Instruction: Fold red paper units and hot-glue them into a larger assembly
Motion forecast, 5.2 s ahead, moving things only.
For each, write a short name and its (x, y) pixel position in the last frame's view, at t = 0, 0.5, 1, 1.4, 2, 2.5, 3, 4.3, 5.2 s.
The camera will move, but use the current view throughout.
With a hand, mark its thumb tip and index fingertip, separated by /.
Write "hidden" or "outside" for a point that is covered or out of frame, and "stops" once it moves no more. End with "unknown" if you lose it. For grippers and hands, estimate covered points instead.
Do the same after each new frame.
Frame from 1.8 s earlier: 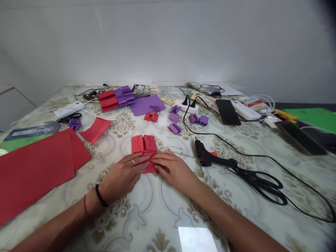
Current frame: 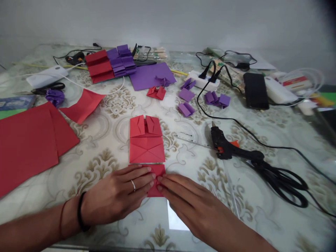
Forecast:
folded red paper unit: (149, 180) (150, 180) (148, 181) (146, 188) (146, 187) stops
black hot glue gun: (227, 147) (227, 147) (235, 146) (245, 180) (192, 199) (189, 197) (190, 197) (204, 186) (214, 185)
right hand: (174, 200)/(158, 188) (199, 173)/(187, 169) (235, 150)/(231, 141) (213, 174)/(213, 177) (179, 201)/(185, 202) (176, 196)/(183, 200) (176, 194)/(186, 201) (190, 182)/(202, 192) (212, 181)/(204, 177)

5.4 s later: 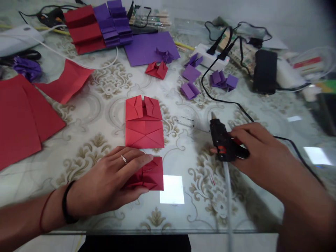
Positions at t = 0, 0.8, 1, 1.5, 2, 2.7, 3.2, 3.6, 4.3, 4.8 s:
black hot glue gun: (225, 143) (216, 141) (216, 141) (216, 141) (216, 141) (216, 141) (216, 141) (216, 141) (255, 144) (193, 188)
left hand: (147, 184)/(152, 160) (146, 186)/(152, 172) (145, 187)/(152, 175) (142, 189)/(150, 176) (142, 187)/(150, 177) (140, 189)/(153, 170) (141, 188)/(153, 172) (140, 186)/(153, 167) (143, 183)/(148, 169) (143, 181)/(147, 167)
right hand: (224, 148)/(222, 144) (172, 178)/(153, 172) (169, 178)/(151, 171) (172, 175)/(157, 171) (179, 166)/(159, 166) (170, 174)/(157, 172) (177, 165)/(158, 160) (234, 139)/(229, 127) (222, 151)/(224, 147) (179, 191)/(186, 192)

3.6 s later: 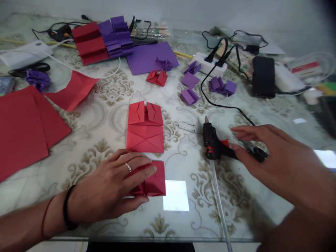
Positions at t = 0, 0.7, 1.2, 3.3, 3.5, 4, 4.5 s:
black hot glue gun: (217, 146) (256, 150) (196, 194) (198, 193) (201, 194) (206, 196) (212, 203)
left hand: (143, 192)/(155, 172) (145, 189)/(151, 174) (146, 187)/(149, 172) (145, 188)/(152, 173) (145, 187)/(152, 176) (140, 190)/(149, 203) (147, 192)/(148, 202)
right hand: (235, 144)/(229, 132) (223, 156)/(225, 152) (182, 197)/(189, 197) (187, 191)/(194, 198) unknown

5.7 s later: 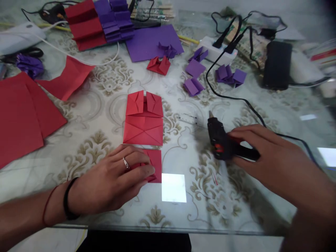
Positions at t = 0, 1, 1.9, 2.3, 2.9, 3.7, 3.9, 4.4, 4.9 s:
left hand: (144, 176)/(153, 173) (146, 171)/(150, 172) (143, 176)/(151, 169) (144, 182)/(151, 175) (143, 186)/(152, 176) (138, 186)/(147, 178) (139, 185)/(145, 177) (136, 182)/(146, 173) (136, 177)/(150, 166)
right hand: (227, 148)/(225, 142) (166, 178)/(151, 174) (167, 176)/(152, 168) (166, 182)/(155, 172) (170, 190)/(161, 182) (161, 185)/(156, 181) (161, 184)/(159, 182) (169, 194)/(164, 191) (167, 173)/(156, 173)

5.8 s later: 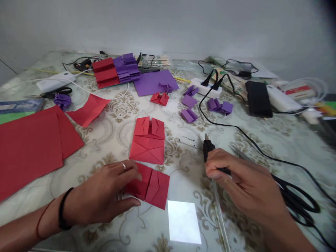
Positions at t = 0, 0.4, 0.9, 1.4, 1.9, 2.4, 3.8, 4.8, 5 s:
folded red paper unit: (148, 185) (152, 206) (157, 181) (153, 186) stops
black hot glue gun: (215, 158) (215, 158) (215, 158) (215, 158) (233, 160) (191, 199) (189, 199) (205, 203) (209, 206)
left hand: (138, 195)/(141, 184) (134, 195)/(138, 209) (143, 204)/(151, 185) (143, 201)/(160, 193) (133, 203)/(157, 199) (137, 200)/(156, 201) (138, 197)/(154, 200) stops
right hand: (211, 164)/(214, 179) (175, 195)/(161, 172) (167, 192)/(172, 184) (216, 182)/(205, 165) (230, 168)/(227, 157) (183, 202)/(191, 208) (179, 199)/(190, 205) (195, 203)/(203, 209) (198, 208)/(212, 212)

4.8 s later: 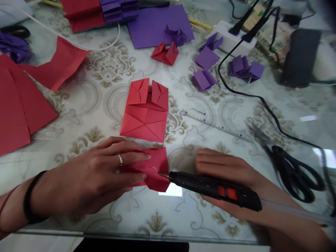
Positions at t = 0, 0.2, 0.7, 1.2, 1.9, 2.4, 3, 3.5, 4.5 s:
black hot glue gun: (214, 189) (219, 192) (231, 194) (246, 190) (219, 143) stops
left hand: (129, 179)/(149, 181) (131, 179)/(149, 182) (134, 183)/(147, 181) (149, 186)/(144, 184) (149, 175)/(150, 179) (144, 181)/(157, 182) (146, 188)/(158, 180) (146, 192)/(160, 182) (144, 191)/(159, 184)
right hand: (196, 184)/(207, 192) (200, 191)/(217, 195) (230, 202)/(227, 207) (227, 193)/(218, 186) (185, 190)/(162, 189) (175, 181)/(161, 176) (169, 181)/(159, 170) (177, 191)/(172, 192) (188, 179)/(191, 190)

